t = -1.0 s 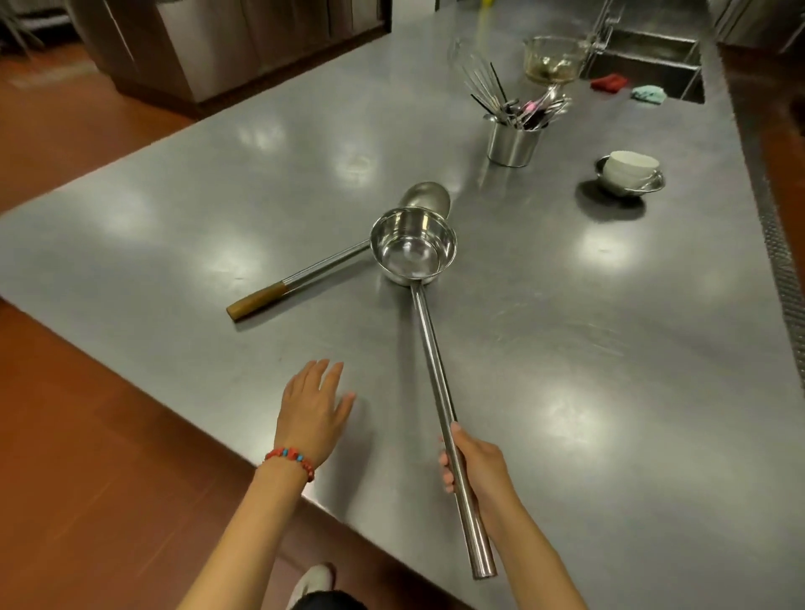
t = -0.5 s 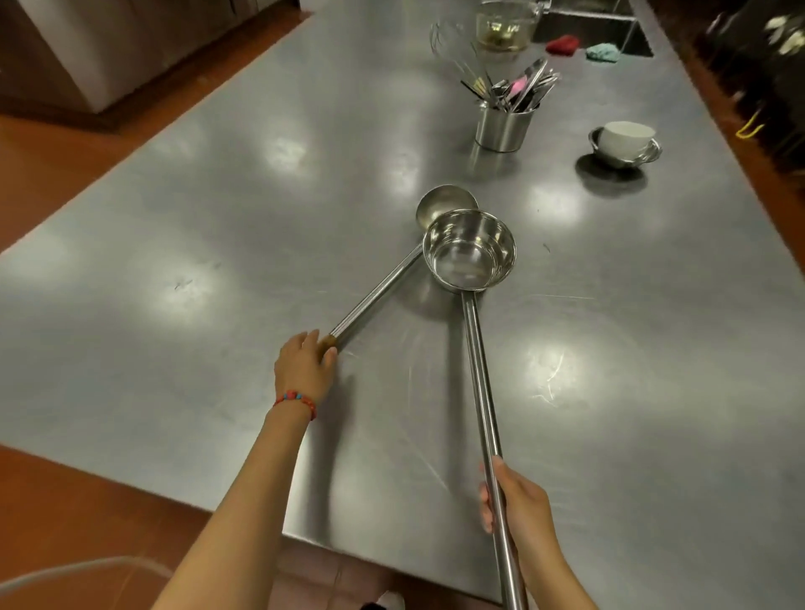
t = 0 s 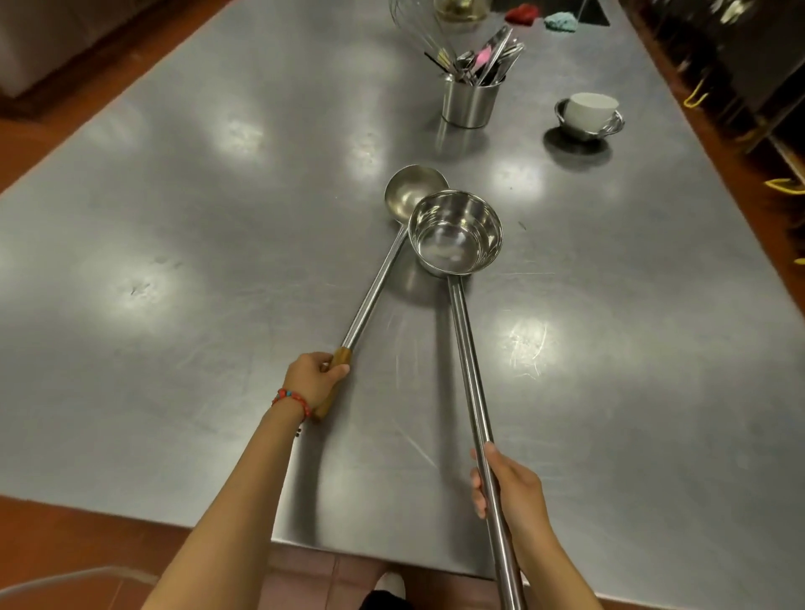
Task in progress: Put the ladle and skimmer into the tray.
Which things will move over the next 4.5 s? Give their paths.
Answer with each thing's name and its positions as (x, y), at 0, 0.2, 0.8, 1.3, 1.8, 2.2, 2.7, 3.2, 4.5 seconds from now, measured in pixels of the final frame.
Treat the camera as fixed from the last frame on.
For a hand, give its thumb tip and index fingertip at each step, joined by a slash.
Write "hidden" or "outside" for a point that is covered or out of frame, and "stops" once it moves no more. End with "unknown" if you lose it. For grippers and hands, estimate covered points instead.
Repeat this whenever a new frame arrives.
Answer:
ladle with wooden handle: (379, 283) (397, 297) (517, 406) outside outside hidden hidden hidden hidden
long-handled deep steel scoop: (470, 371) (478, 377) (625, 489) outside hidden hidden hidden hidden hidden
left hand: (346, 366)/(341, 373) (385, 383)/(379, 389) (485, 461)/(495, 496) outside outside unknown
right hand: (482, 443)/(464, 456) (491, 453)/(474, 468) (624, 568)/outside outside unknown

